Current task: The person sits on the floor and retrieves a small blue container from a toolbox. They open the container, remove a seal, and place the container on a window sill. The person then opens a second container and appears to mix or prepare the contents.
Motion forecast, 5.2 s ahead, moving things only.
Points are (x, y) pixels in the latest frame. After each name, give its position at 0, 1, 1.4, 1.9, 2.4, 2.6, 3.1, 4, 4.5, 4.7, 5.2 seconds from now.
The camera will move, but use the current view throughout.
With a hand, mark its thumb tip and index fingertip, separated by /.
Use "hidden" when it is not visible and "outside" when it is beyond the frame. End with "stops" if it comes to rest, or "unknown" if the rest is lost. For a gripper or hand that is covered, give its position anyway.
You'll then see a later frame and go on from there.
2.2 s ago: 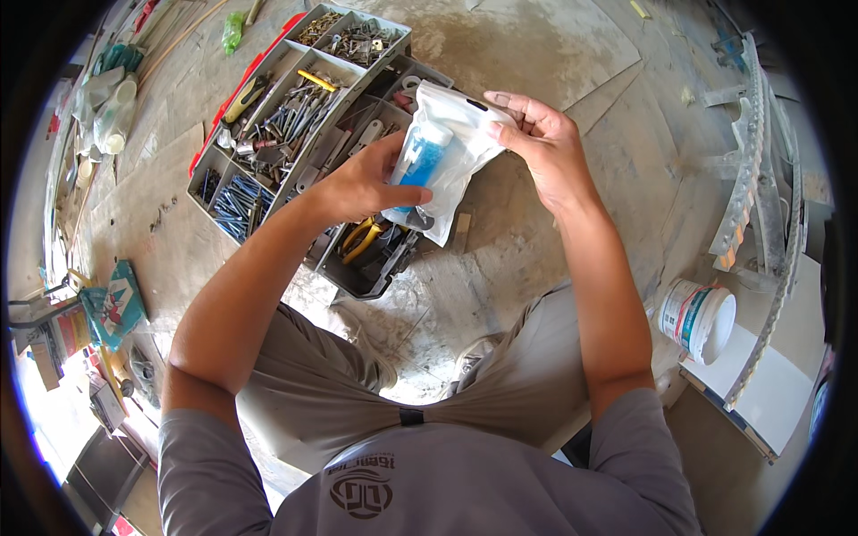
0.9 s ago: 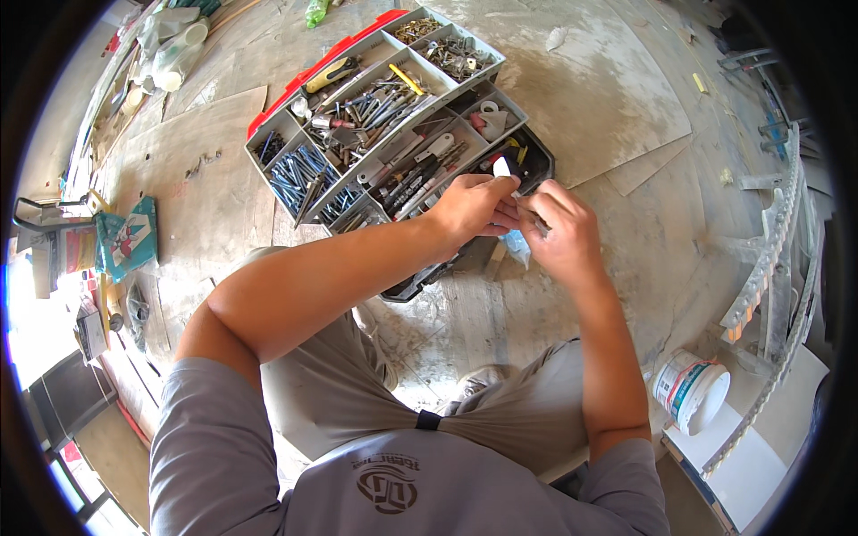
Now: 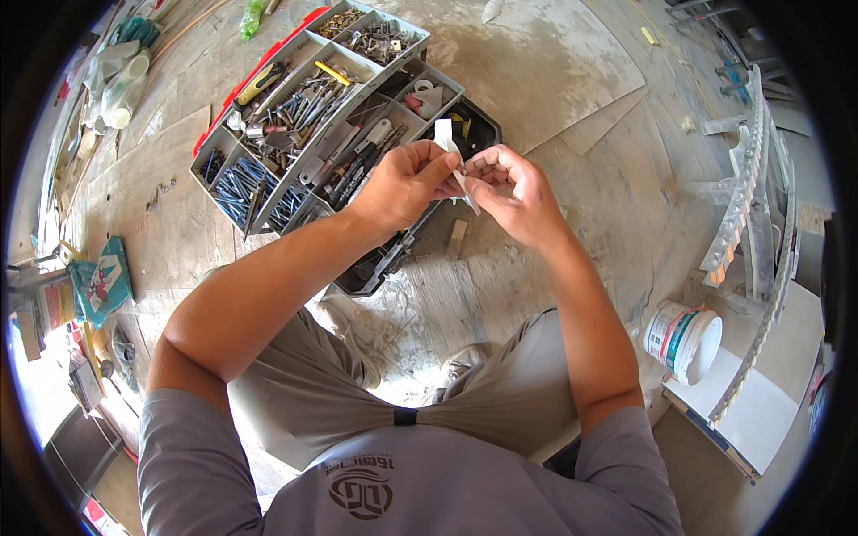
translucent white plastic pouch: (453, 163) (452, 186) (464, 185) (452, 182) (448, 237) (461, 257) (480, 246) (495, 197) (485, 206) (482, 210) (487, 196)
small blue bottle with white cap: hidden hidden (467, 206) (464, 230) (461, 253) (460, 262) (476, 247) (466, 207) (455, 212) (456, 213) (473, 188)
left hand: (456, 154)/(460, 171) (464, 176)/(456, 188) (463, 184)/(457, 195) (455, 198)/(449, 208) (447, 250)/(429, 259) (453, 283)/(436, 290) (474, 286)/(457, 293) (462, 255)/(450, 191) (458, 261)/(438, 195) (460, 260)/(438, 192) (479, 232)/(456, 155)
right hand: (468, 185)/(470, 174) (467, 196)/(467, 191) (480, 184)/(483, 188) (458, 205)/(468, 208) (465, 249)/(481, 247) (478, 249)/(489, 246) (497, 231)/(505, 227) (512, 180)/(511, 168) (508, 152)/(479, 172) (503, 150)/(475, 169) (515, 142)/(481, 161)

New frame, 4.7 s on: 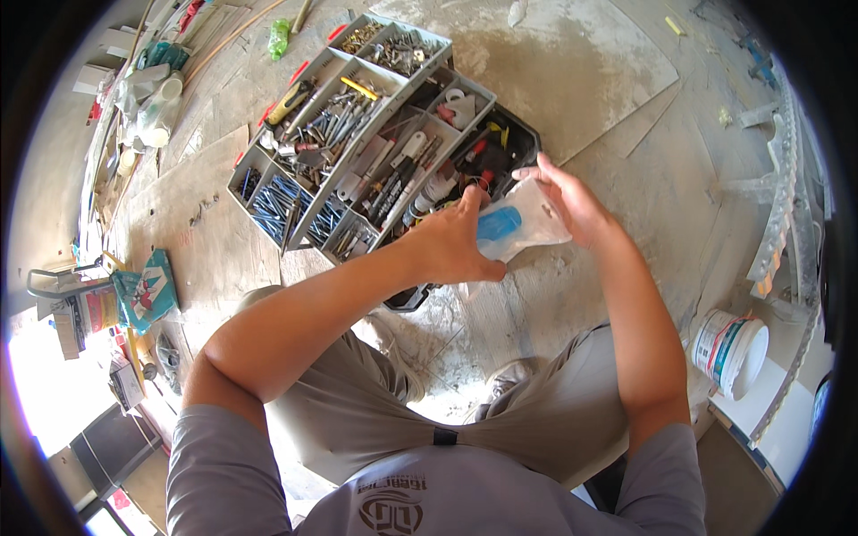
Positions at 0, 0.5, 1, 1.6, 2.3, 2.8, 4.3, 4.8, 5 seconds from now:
translucent white plastic pouch: (523, 221) (527, 207) (479, 127) (436, 119) (426, 112) (444, 99) (460, 148) (470, 131) (449, 124)
small blue bottle with white cap: (496, 225) (512, 200) (523, 151) (494, 178) (493, 164) (527, 147) (509, 200) (499, 237) (498, 225)
dark grey applicator tip: hidden hidden (471, 112) (419, 104) (381, 88) (398, 79) (433, 142) (495, 138) (485, 131)
left hand: (501, 275)/(477, 204) (517, 247)/(491, 165) (443, 127)/(458, 78) (376, 75)/(448, 57) (344, 68)/(413, 57) (363, 67)/(427, 60) (426, 82)/(431, 90) (475, 129)/(518, 116) (467, 125)/(492, 108)
right hand: (541, 157)/(515, 179) (552, 149)/(520, 170) (562, 143)/(516, 130) (535, 159)/(492, 162) (522, 159)/(513, 153) (544, 152)/(536, 142) (533, 158)/(470, 161) (538, 162)/(478, 155) (533, 172)/(472, 171)

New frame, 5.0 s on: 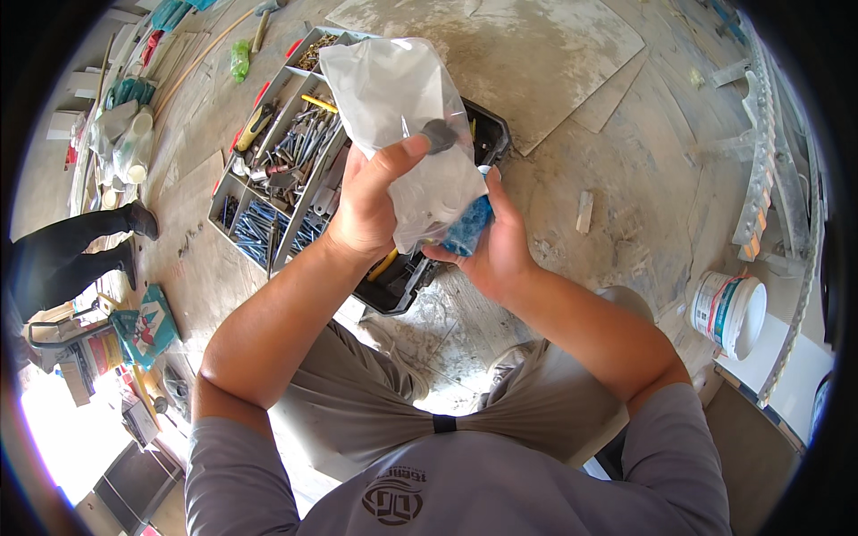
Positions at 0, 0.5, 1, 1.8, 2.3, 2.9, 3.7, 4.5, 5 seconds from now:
translucent white plastic pouch: (402, 134) (376, 132) (382, 128) (401, 123) (399, 117) (383, 114) (406, 134) (466, 100) (459, 106)
small blue bottle with white cap: (471, 221) (484, 205) (482, 201) (489, 192) (498, 188) (493, 195) (483, 191) (534, 167) (537, 167)
small white plastic screw collar: (451, 220) (451, 208) (452, 195) (459, 183) (468, 177) (462, 185) hidden hidden hidden
dark grey applicator tip: (438, 135) (417, 163) (404, 167) (425, 153) (430, 144) (407, 134) hidden hidden hidden
left hand: (417, 135)/(445, 109) (384, 120)/(423, 107) (392, 120)/(392, 108) (417, 125)/(439, 112) (407, 116)/(442, 94) (392, 119)/(412, 104) (413, 135)/(425, 131) (467, 126)/(481, 147) (453, 125)/(480, 143)
right hand: (498, 165)/(439, 171) (503, 158)/(447, 161) (486, 159)/(442, 161) (489, 151)/(448, 144) (503, 145)/(458, 140) (481, 162)/(455, 158) (436, 187)/(448, 155) (508, 162)/(517, 135) (513, 159)/(524, 137)

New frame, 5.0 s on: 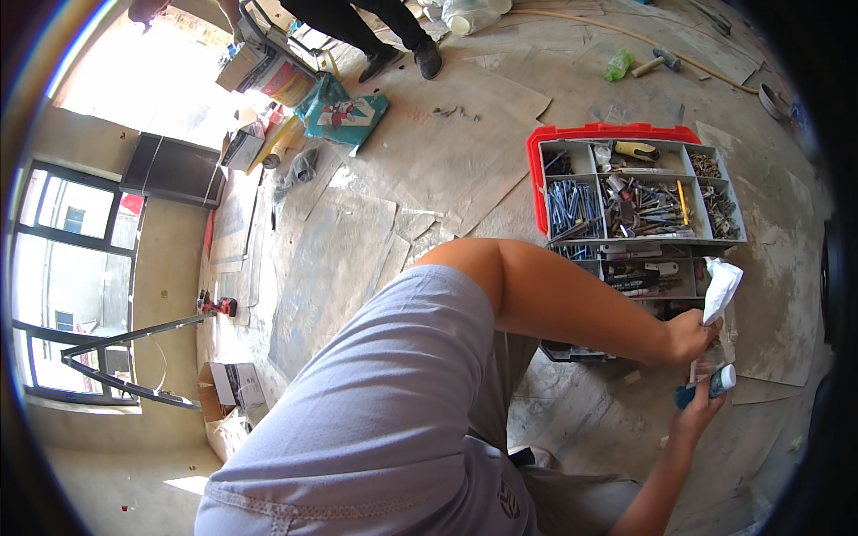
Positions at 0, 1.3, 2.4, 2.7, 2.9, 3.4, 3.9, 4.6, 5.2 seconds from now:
translucent white plastic pouch: (717, 301) (679, 275) (588, 444) (588, 444) (588, 444) (588, 444) (588, 444) hidden hidden
small blue bottle with white cap: (706, 387) (733, 385) (697, 385) (642, 388) (580, 417) outside hidden hidden outside
clear plastic cap: hidden (746, 359) (695, 355) hidden hidden hidden hidden hidden outside
left hand: (719, 321)/(711, 342) (698, 280)/(679, 271) (706, 312)/(691, 331) (637, 347)/(632, 355) (571, 383)/(576, 387) (445, 464)/(449, 477) (180, 96)/(191, 98) outside (279, 514)/(288, 514)
right hand: (708, 369)/(719, 363) (745, 360)/(740, 340) (685, 361)/(689, 349) (624, 378)/(643, 359) (563, 405)/(588, 387) outside unknown

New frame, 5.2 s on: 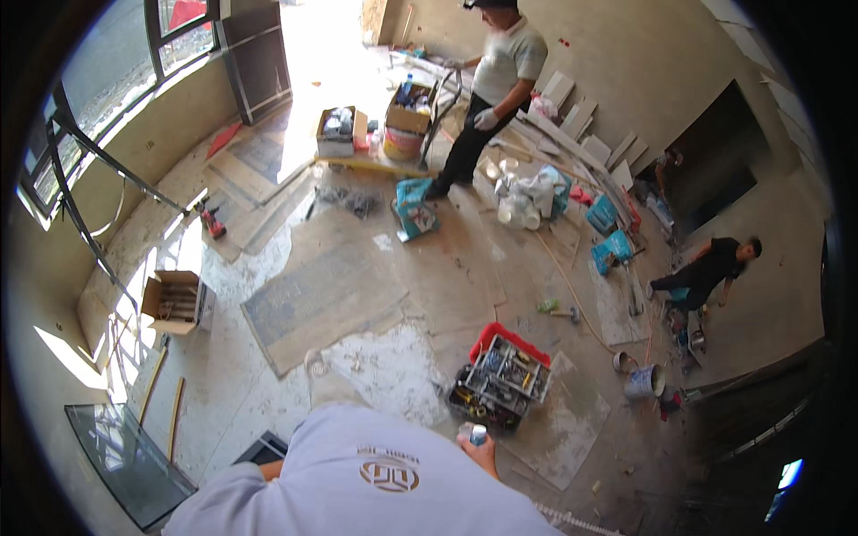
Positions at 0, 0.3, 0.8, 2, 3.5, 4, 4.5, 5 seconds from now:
small blue bottle with white cap: (479, 435) (419, 369) (354, 271) (288, 130) (317, 122) (308, 121) (263, 112) (235, 101)
small white plastic screw collar: hidden hidden hidden hidden (306, 131) (298, 130) (254, 120) (228, 110)
clear plastic cap: (465, 431) (417, 373) (343, 271) (278, 135) (291, 136) (284, 138) (247, 128) (223, 119)
left hand: (304, 437)/(302, 439) (266, 421)/(264, 423) (257, 294)/(257, 300) (274, 132)/(279, 140) (280, 133)/(293, 140) (273, 136)/(283, 140) (241, 128)/(246, 131) (220, 117)/(226, 121)
right hand: (458, 438)/(467, 427) (402, 372)/(411, 365) (335, 279)/(344, 271) (275, 139)/(279, 133) (303, 130)/(307, 130) (296, 128)/(302, 131) (249, 123)/(257, 120) (224, 114)/(229, 111)

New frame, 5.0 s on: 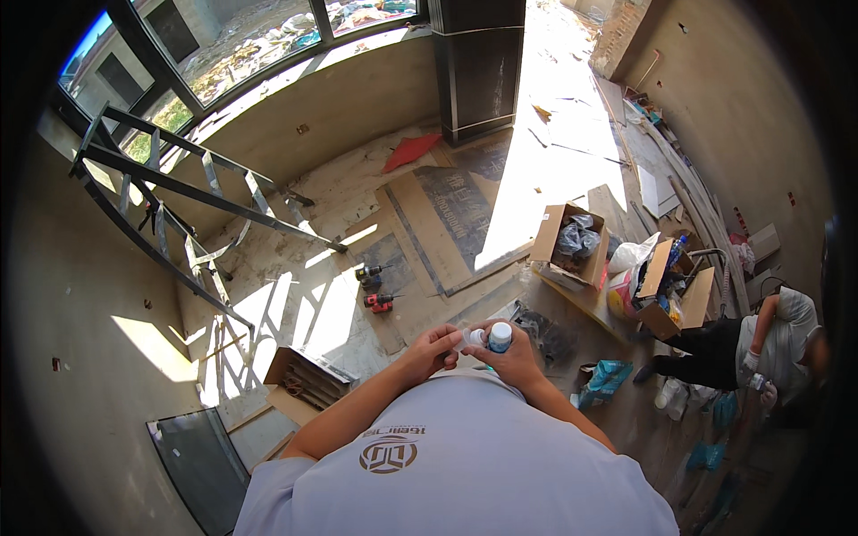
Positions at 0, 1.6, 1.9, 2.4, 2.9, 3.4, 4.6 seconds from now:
small blue bottle with white cap: (499, 339) (358, 69) (344, 68) (350, 59) (342, 42) stops
small white plastic screw collar: (477, 338) (346, 69) (307, 72) (291, 65) (296, 46) (316, 42) (321, 41)
clear plastic cap: (461, 339) (333, 60) (297, 66) (282, 60) (285, 41) (303, 37) (299, 38)
dark grey applicator tip: hidden (330, 77) (296, 78) (285, 67) (283, 52) (300, 50) (315, 47)
left hand: (456, 334)/(464, 338) (330, 69)/(342, 73) (289, 74)/(301, 75) (273, 69)/(286, 65) (281, 48)/(292, 49) (302, 43)/(311, 46) (312, 42)/(324, 45)
right hand: (468, 350)/(477, 335) (348, 75)/(349, 66) (340, 68)/(342, 67) (347, 61)/(348, 55) (335, 41)/(340, 33) (314, 44)/(316, 41) (321, 43)/(323, 37)

